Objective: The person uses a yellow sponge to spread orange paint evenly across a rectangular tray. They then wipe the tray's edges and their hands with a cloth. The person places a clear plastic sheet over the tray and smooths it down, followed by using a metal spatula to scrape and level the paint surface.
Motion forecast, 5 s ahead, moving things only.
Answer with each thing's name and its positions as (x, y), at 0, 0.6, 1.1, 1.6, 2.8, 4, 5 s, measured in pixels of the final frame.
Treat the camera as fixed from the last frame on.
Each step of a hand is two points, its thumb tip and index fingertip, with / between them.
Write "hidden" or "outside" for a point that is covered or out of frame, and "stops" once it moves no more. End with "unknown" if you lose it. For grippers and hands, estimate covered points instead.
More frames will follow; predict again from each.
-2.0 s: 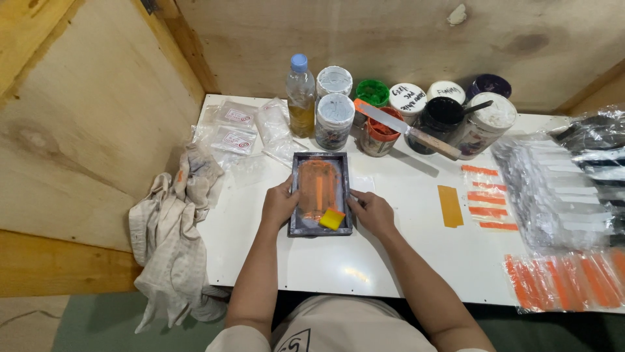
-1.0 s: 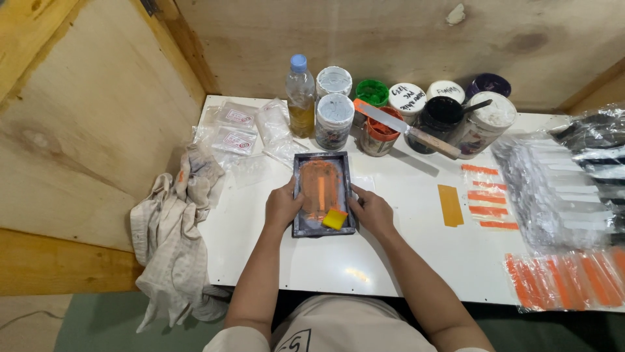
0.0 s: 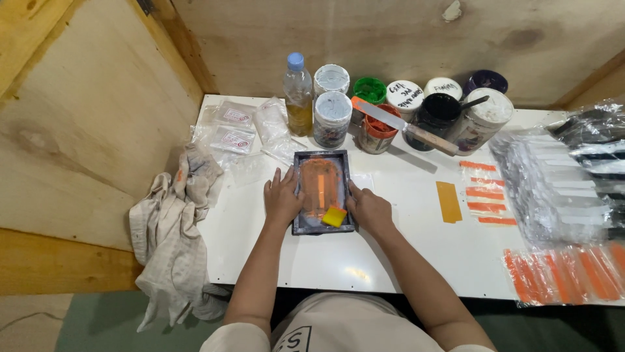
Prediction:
metal spatula with wooden handle: (403, 126) (403, 126) (403, 126) (403, 126) (435, 123) (427, 152) (376, 173)
left hand: (300, 193)/(297, 174) (303, 215)/(298, 175) (300, 220)/(297, 179) (288, 217)/(294, 176) (296, 224)/(295, 181) stops
right hand: (348, 198)/(349, 184) (346, 198)/(349, 186) (344, 198)/(348, 185) (423, 148)/(417, 149) (456, 120)/(458, 123) (468, 159)/(466, 153) (398, 178)/(401, 173)

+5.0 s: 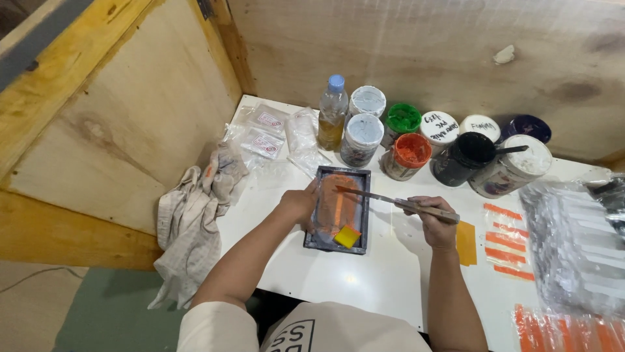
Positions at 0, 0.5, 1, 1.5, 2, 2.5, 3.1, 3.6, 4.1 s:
metal spatula with wooden handle: (396, 201) (397, 202) (396, 201) (396, 200) (397, 201) (398, 202) (398, 200) (410, 196) (455, 174)
right hand: (418, 210)/(421, 205) (416, 209)/(420, 205) (414, 208)/(420, 205) (415, 208)/(421, 204) (417, 209)/(423, 204) (416, 208)/(422, 205) (419, 207)/(424, 204) (437, 204)/(441, 199) (480, 194)/(472, 199)

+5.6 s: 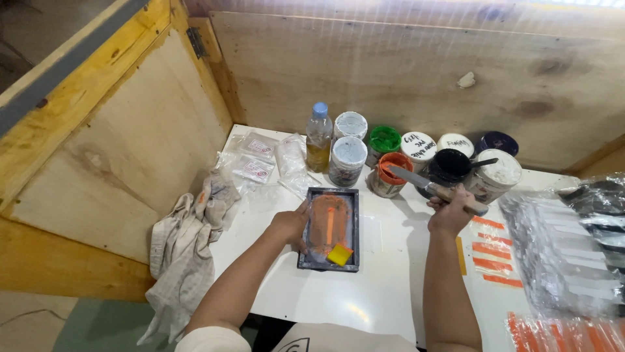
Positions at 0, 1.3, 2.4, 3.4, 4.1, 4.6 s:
yellow sponge squeegee: (340, 255) (336, 255) (339, 200) (333, 209) (331, 242) (336, 213)
right hand: (461, 186)/(456, 192) (334, 267)/(337, 253) (342, 206)/(339, 198) (335, 216)/(333, 208) (335, 252)/(335, 245) (342, 213)/(337, 205)

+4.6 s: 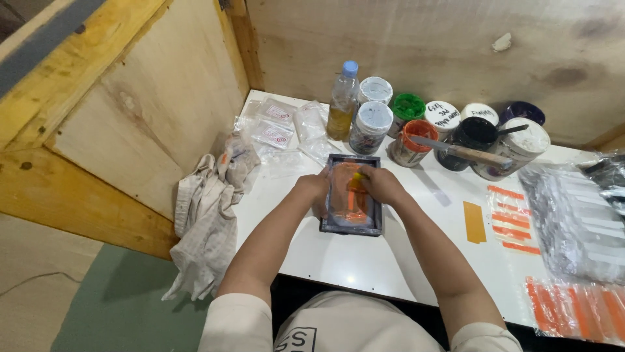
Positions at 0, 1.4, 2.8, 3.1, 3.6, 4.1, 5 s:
yellow sponge squeegee: (357, 180) (348, 202) (347, 179) (346, 196) (347, 213) (356, 169) (347, 186)
right hand: (363, 180)/(358, 173) (349, 211)/(348, 204) (350, 183)/(349, 179) (349, 204)/(350, 197) (350, 220)/(348, 215) (360, 170)/(357, 164) (348, 192)/(348, 185)

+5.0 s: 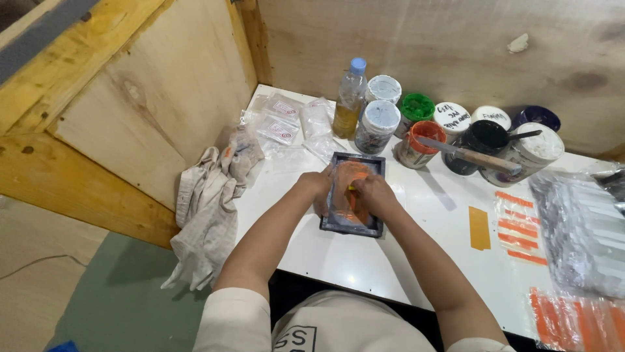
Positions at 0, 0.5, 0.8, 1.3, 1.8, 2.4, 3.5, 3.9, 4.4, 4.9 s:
yellow sponge squeegee: (353, 187) (350, 213) (364, 174) (355, 169) (350, 188) (346, 213) (357, 171) (355, 174) (350, 203) (349, 207)
right hand: (353, 194)/(354, 187) (350, 217)/(348, 215) (368, 172)/(367, 165) (357, 172)/(353, 167) (350, 195)/(350, 189) (352, 217)/(348, 215) (362, 170)/(356, 165) (358, 177)/(355, 173) (354, 208)/(350, 203) (351, 214)/(349, 206)

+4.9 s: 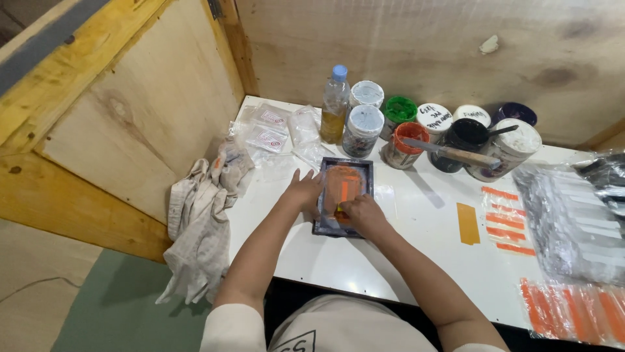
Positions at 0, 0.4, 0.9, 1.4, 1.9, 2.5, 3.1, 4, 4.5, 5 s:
yellow sponge squeegee: (341, 209) (341, 209) (341, 218) (353, 172) (349, 173) (347, 173) (342, 209) (349, 168) (347, 177) (344, 193)
left hand: (319, 223)/(325, 181) (326, 224)/(326, 193) (327, 228)/(327, 193) (328, 228)/(327, 194) (331, 220)/(328, 188) (328, 210)/(327, 174) stops
right hand: (344, 216)/(341, 208) (345, 214)/(342, 209) (350, 221)/(344, 219) (358, 172)/(354, 169) (349, 175)/(348, 172) (346, 177)/(346, 173) (341, 218)/(342, 209) (352, 167)/(349, 162) (348, 180)/(346, 176) (344, 200)/(344, 194)

